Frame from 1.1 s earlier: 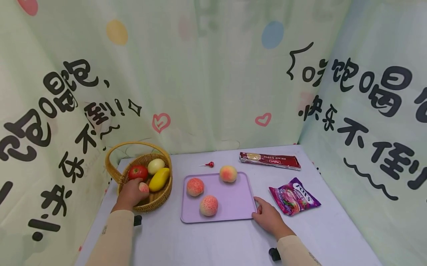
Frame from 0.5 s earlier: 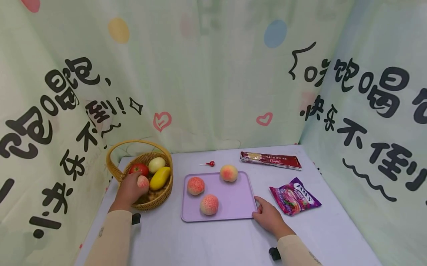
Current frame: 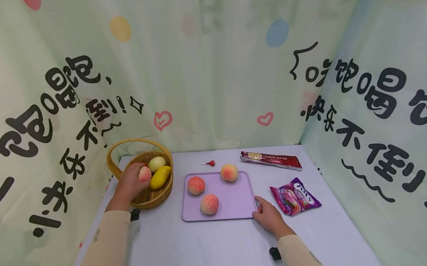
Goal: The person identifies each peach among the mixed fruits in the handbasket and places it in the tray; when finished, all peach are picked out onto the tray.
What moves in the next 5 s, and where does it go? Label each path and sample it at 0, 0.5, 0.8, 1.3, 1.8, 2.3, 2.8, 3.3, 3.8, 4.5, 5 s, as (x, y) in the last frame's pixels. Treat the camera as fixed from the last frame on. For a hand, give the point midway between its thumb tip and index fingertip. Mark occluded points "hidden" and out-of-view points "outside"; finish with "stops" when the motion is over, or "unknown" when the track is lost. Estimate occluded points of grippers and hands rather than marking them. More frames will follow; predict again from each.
pink peach: (143, 174) (148, 170) (151, 168) (161, 169) (171, 169) (187, 173) (200, 179) (214, 187) (223, 193) (234, 201) (238, 208)
left hand: (154, 171) (159, 166) (163, 165) (172, 167) (183, 166) (199, 170) (212, 175) (225, 183) (233, 189) (243, 197) (248, 205)

